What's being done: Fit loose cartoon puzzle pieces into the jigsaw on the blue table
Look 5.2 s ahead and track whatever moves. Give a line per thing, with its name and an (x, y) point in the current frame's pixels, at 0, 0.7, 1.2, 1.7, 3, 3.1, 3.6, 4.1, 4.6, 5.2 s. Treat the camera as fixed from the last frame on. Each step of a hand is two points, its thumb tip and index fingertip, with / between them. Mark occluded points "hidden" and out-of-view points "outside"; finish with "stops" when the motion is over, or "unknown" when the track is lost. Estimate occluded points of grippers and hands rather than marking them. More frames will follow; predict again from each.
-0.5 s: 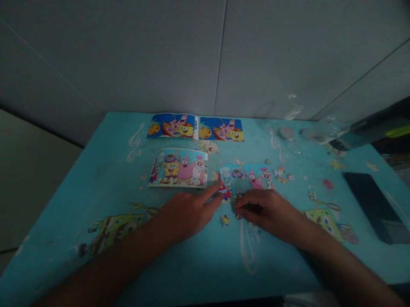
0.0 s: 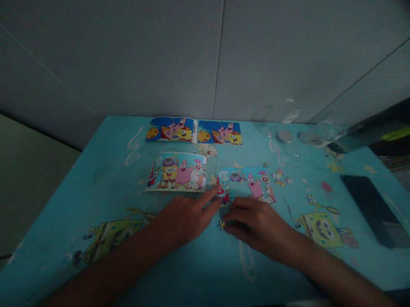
right hand: (228, 230)/(223, 225) (228, 228)/(225, 227) (228, 227)/(225, 227) (229, 227)/(226, 228) (229, 227)/(226, 228) (229, 227)/(226, 228) (229, 227)/(226, 228) (270, 178)/(265, 177) (275, 177)/(274, 177) (272, 174)/(269, 171)

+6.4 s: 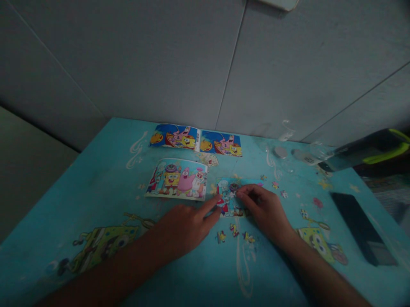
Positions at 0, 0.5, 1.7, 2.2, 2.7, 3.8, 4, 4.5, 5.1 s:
right hand: (241, 193)/(238, 196) (238, 195)/(234, 196) (245, 195)/(236, 194) (241, 194)/(231, 188) (239, 197)/(223, 186) (238, 196)/(227, 190) (240, 194)/(233, 188) (282, 183)/(280, 181) (282, 186)/(280, 186)

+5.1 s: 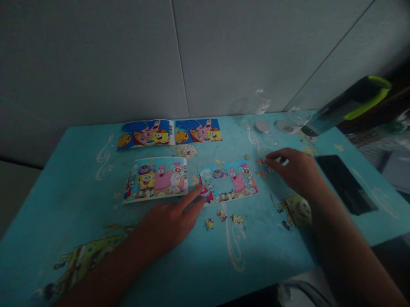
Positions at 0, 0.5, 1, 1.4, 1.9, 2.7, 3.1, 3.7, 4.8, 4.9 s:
pale multicolored puzzle piece: hidden hidden hidden hidden (249, 160) (214, 180) (211, 183) hidden hidden hidden
right hand: (266, 162)/(265, 162) (228, 219)/(226, 222) (262, 160)/(255, 157) (252, 159)/(247, 155) (253, 158)/(253, 158) (219, 181)/(217, 183) (222, 187)/(211, 184) (223, 194)/(213, 186) (194, 244)/(179, 243) (193, 245)/(174, 245)

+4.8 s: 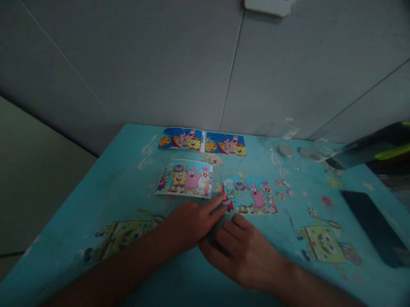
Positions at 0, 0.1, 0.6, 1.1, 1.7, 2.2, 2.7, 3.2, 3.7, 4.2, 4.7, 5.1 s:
yellow and red puzzle piece: (240, 227) (240, 227) (240, 227) (240, 227) (240, 227) (240, 227) (240, 229) (241, 192) (241, 191) (240, 192) (242, 230) (242, 235)
right hand: (213, 248)/(201, 242) (212, 248)/(197, 243) (212, 247)/(197, 241) (275, 198)/(267, 194) (229, 244)/(227, 237) (250, 228)/(249, 224) (244, 235)/(242, 229) (246, 193)/(244, 195) (247, 193)/(243, 191) (242, 197)/(240, 190) (245, 230)/(243, 229) (258, 238)/(256, 234)

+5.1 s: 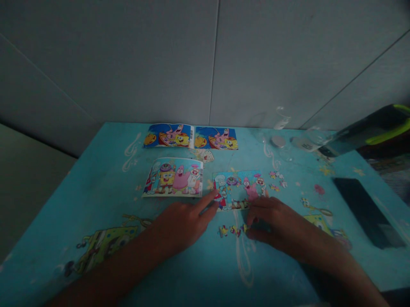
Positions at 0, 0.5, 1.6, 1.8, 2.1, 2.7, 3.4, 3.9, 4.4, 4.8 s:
yellow and white puzzle piece: (246, 229) (237, 204) (235, 189) (236, 195) (236, 180) hidden hidden hidden (239, 185) (243, 189)
right hand: (251, 232)/(249, 229) (246, 205)/(238, 208) (239, 194)/(238, 195) (241, 195)/(240, 198) (241, 185)/(237, 178) (242, 178)/(242, 180) (308, 211)/(303, 204) (302, 202)/(300, 202) (245, 187)/(239, 190) (249, 193)/(244, 193)

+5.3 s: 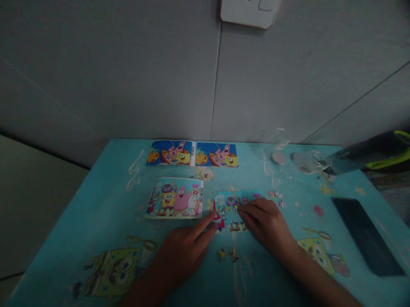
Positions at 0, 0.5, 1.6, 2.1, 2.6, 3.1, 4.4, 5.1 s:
yellow and blue puzzle piece: (222, 254) (222, 254) (222, 254) (222, 254) (222, 254) (222, 255) (240, 208) (235, 211)
left hand: (201, 242)/(215, 227) (201, 241)/(215, 227) (199, 240)/(215, 227) (201, 241)/(216, 227) (202, 239)/(215, 223) (203, 239)/(216, 223) (213, 224)/(220, 217) (213, 225)/(221, 214)
right hand: (243, 213)/(239, 211) (243, 218)/(239, 215) (242, 224)/(237, 213) (244, 228)/(238, 222) (235, 257)/(226, 250) (222, 265)/(220, 258) (245, 207)/(239, 206) (237, 214)/(234, 208)

